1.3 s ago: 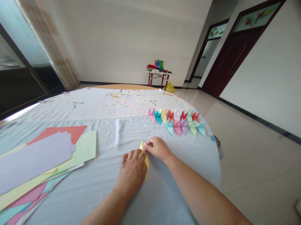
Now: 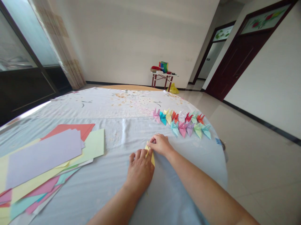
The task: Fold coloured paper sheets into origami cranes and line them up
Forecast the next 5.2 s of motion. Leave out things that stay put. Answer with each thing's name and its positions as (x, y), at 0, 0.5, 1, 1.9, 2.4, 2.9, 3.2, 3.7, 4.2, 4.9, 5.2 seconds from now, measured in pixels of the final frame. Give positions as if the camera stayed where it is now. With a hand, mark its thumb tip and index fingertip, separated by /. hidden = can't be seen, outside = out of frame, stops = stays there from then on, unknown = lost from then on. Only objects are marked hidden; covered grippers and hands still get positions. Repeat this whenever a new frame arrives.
left hand: (150, 163)/(153, 151) (150, 162)/(153, 150) (150, 164)/(153, 153) (150, 160)/(154, 154) (149, 160)/(154, 153) (148, 160)/(155, 153) (141, 161)/(150, 152) (147, 163)/(151, 155) (149, 163)/(152, 156) (149, 159)/(152, 160) (149, 155)/(149, 159)
right hand: (148, 143)/(151, 143) (149, 138)/(150, 138) (146, 145)/(149, 143) (150, 143)/(155, 142) (151, 161)/(156, 157) (155, 171)/(152, 159) (155, 169)/(150, 159) (156, 165)/(151, 158) (155, 159)/(152, 157) (154, 159)/(153, 159) (153, 155)/(155, 156)

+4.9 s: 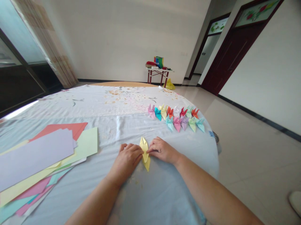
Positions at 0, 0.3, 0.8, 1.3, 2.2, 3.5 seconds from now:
left hand: (143, 155)/(146, 156) (143, 151)/(143, 155) (142, 149)/(141, 153) (142, 148)/(140, 153) (141, 149)/(143, 143) (150, 161)/(149, 152)
right hand: (148, 155)/(147, 154) (147, 151)/(149, 152) (146, 147)/(149, 149) (145, 147)/(149, 150) (143, 147)/(151, 144) (141, 141)/(149, 140)

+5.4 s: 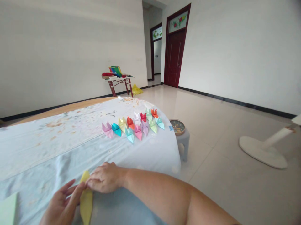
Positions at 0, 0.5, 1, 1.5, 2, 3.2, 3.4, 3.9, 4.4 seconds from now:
yellow folded origami paper: (86, 197) (84, 201) (90, 204) (88, 202) (87, 193) (88, 189) stops
right hand: (88, 185)/(88, 186) (91, 197)/(84, 192) (94, 202)/(93, 198) (95, 201)/(97, 197) (95, 196)/(100, 191) (94, 194)/(102, 191) (94, 194)/(101, 192) (94, 194)/(99, 188) (93, 194)/(97, 187)

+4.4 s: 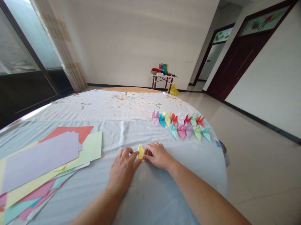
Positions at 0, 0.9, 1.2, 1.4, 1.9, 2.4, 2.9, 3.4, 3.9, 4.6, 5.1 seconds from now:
left hand: (139, 159)/(140, 155) (140, 162)/(143, 161) (140, 162)/(143, 161) (140, 163)/(144, 161) (141, 166)/(146, 160) (142, 167)/(145, 159) (142, 167)/(145, 159) (151, 180)/(145, 162) (152, 182)/(145, 160) (145, 168)/(146, 158) (138, 155)/(137, 151)
right hand: (143, 158)/(146, 155) (144, 152)/(146, 154) (144, 151)/(146, 154) (144, 151)/(147, 154) (145, 151)/(147, 154) (138, 150)/(146, 148) (140, 145)/(148, 145) (143, 150)/(149, 150) (143, 153)/(149, 151) (144, 153)/(149, 154) (143, 152)/(145, 153)

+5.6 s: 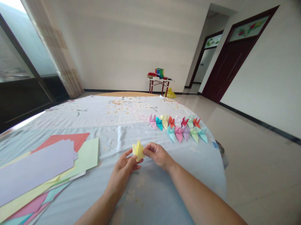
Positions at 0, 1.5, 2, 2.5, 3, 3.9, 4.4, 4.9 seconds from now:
yellow folded origami paper: (138, 151) (133, 151) (134, 152) (135, 153) (137, 152) (140, 158) stops
left hand: (137, 154)/(134, 149) (138, 157)/(137, 154) (137, 156)/(137, 154) (136, 157)/(138, 155) (137, 156)/(135, 152) (139, 161)/(134, 155) (141, 172)/(143, 170) (148, 184)/(144, 168)
right hand: (143, 151)/(145, 153) (139, 160)/(138, 155) (139, 160)/(137, 155) (141, 157)/(138, 154) (144, 155)/(141, 153) (142, 159)/(142, 152) (144, 163)/(143, 157) (140, 161)/(144, 158)

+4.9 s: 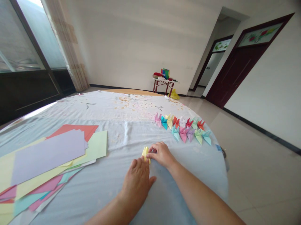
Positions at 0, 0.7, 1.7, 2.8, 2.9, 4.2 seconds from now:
left hand: (152, 177)/(149, 162) (152, 177)/(149, 161) (153, 171)/(150, 162) (144, 159)/(145, 153) (144, 159)/(145, 152) (140, 166)/(146, 168)
right hand: (146, 155)/(149, 153) (142, 153)/(149, 149) (147, 145)/(152, 149) (147, 157)/(150, 156) (147, 157)/(150, 156) (152, 162)/(149, 163)

